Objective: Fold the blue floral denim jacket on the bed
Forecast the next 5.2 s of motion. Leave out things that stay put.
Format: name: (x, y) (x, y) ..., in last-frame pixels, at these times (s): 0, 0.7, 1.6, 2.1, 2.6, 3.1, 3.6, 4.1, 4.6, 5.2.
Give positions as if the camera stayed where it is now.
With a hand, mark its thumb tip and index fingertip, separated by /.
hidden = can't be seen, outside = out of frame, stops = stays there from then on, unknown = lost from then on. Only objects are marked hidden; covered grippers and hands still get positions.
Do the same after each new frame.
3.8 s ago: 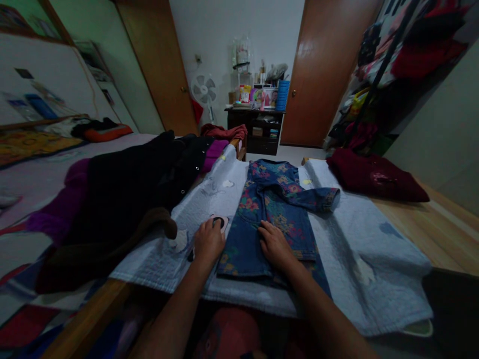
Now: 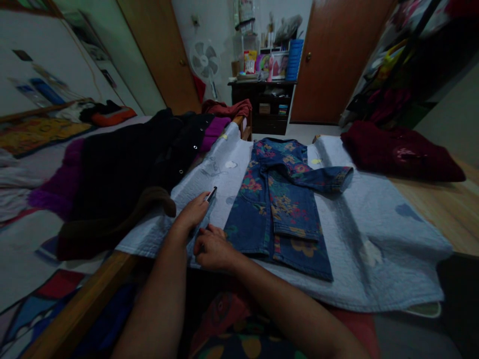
blue floral denim jacket: (281, 195) (281, 195) (281, 195) (279, 200) (279, 197) (278, 191) (279, 189) (278, 188) (276, 188) (275, 185)
pink smartphone: (204, 210) (205, 211) (212, 215) (209, 220) stops
left hand: (205, 202)/(212, 192) (207, 202)/(212, 193) (224, 214)/(225, 205) (238, 200)/(241, 191) (266, 171)/(268, 161) (264, 162)/(269, 160) (266, 159)/(263, 150) (264, 155)/(262, 152) (267, 160)/(263, 153) (260, 148)/(263, 145)
right hand: (198, 261)/(193, 257) (204, 253)/(196, 251) (297, 207)/(290, 201) (341, 170)/(355, 166) (340, 165)/(345, 158) (357, 156)/(358, 149) (362, 148)/(366, 142) (341, 154)/(351, 143) (276, 165)/(276, 161) (276, 167)/(277, 162)

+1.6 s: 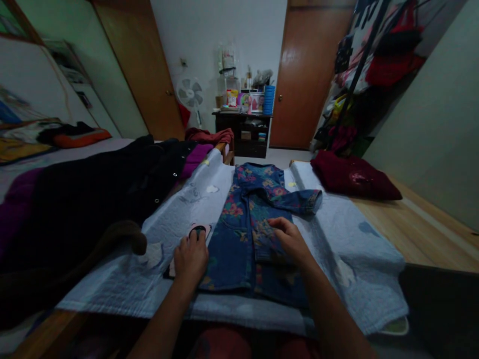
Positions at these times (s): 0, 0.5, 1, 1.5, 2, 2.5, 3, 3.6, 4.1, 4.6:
blue floral denim jacket: (260, 220) (261, 224) (261, 220) (259, 214) (260, 212) (259, 212) (257, 212) (256, 209) stops
left hand: (203, 245)/(204, 234) (218, 227)/(222, 217) (247, 195)/(248, 186) (245, 186)/(249, 184) (247, 183)/(244, 174) (245, 180)/(243, 176) (248, 184)/(244, 177) (241, 172)/(244, 169) (241, 169)/(241, 169) unknown
right hand: (276, 232)/(269, 226) (312, 193)/(322, 189) (310, 189)/(314, 182) (323, 180)/(323, 174) (326, 174)/(328, 169) (311, 179)/(317, 170) (256, 189)/(257, 185) (256, 191)/(257, 186) unknown

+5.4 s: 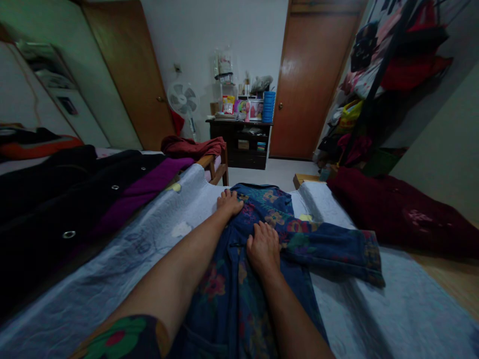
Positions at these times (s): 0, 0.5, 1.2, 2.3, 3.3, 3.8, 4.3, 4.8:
left hand: (242, 201)/(235, 195) (237, 201)/(238, 200) (246, 215)/(241, 206) (260, 219)/(247, 205) (284, 250)/(288, 248) (280, 241)/(289, 242) (284, 242)/(288, 242) (285, 234)/(278, 217)
right hand: (252, 235)/(254, 225) (252, 236)/(254, 225) (279, 227)/(273, 224) (297, 216)/(299, 210) (358, 241)/(367, 245) (385, 238)/(387, 237) (374, 240)/(375, 250) (364, 240)/(357, 234)

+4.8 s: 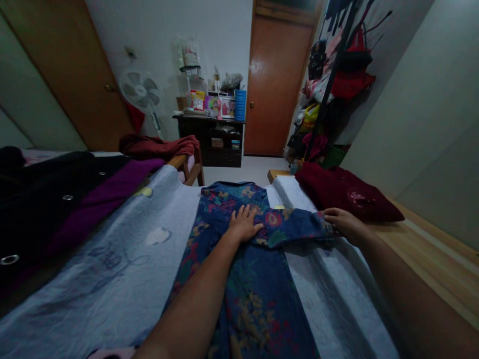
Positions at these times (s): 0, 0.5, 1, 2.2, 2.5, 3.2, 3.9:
left hand: (263, 225)/(256, 210) (265, 225)/(253, 204) (268, 227)/(260, 212) (252, 216)/(248, 207) (258, 223)/(246, 208) (274, 235)/(264, 215) (244, 213)/(246, 206)
right hand: (323, 220)/(318, 216) (327, 210)/(326, 208) (323, 213)/(325, 217) (323, 210)/(327, 212) (321, 212)/(328, 214) (331, 216)/(328, 219) (275, 209)/(273, 199)

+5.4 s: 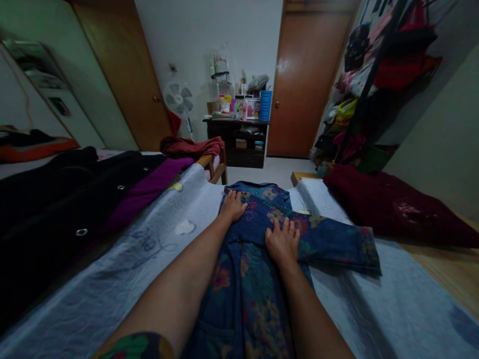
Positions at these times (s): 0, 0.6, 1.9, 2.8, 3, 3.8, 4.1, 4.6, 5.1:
left hand: (247, 204)/(241, 192) (246, 202)/(241, 194) (245, 202)/(241, 194) (245, 202)/(241, 194) (245, 202)/(241, 195) (269, 212)/(269, 203) (258, 208)/(257, 198) (276, 219)/(275, 209) (275, 216)/(275, 208)
right hand: (270, 230)/(276, 219) (270, 230)/(276, 219) (253, 233)/(254, 222) (253, 232)/(258, 221) (254, 232)/(267, 219) (263, 233)/(268, 219) (262, 233)/(267, 220) (281, 224)/(277, 218) (282, 231)/(285, 219)

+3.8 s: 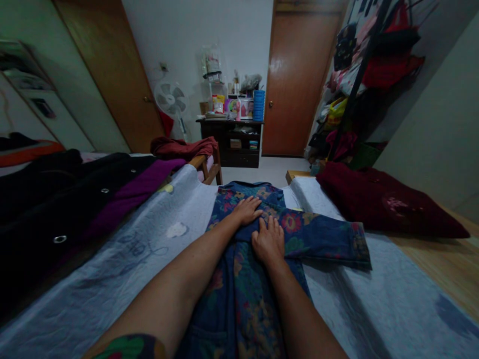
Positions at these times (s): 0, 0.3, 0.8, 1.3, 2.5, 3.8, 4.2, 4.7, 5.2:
blue floral denim jacket: (247, 261) (247, 261) (249, 259) (253, 257) (254, 263) (251, 271) stops
left hand: (263, 212)/(263, 203) (252, 207)/(251, 198) (270, 218)/(269, 208) (268, 215)/(269, 207) (265, 214)/(267, 207) (253, 235)/(260, 228) (239, 228)/(248, 218) (237, 232)/(244, 225) (238, 223)/(243, 218)
right hand: (257, 233)/(262, 219) (256, 233)/(261, 219) (275, 223)/(270, 217) (276, 230)/(279, 218) (274, 226)/(276, 213) (271, 242)/(271, 230) (280, 228)/(276, 221) (280, 229)/(273, 226) (290, 226)/(288, 221)

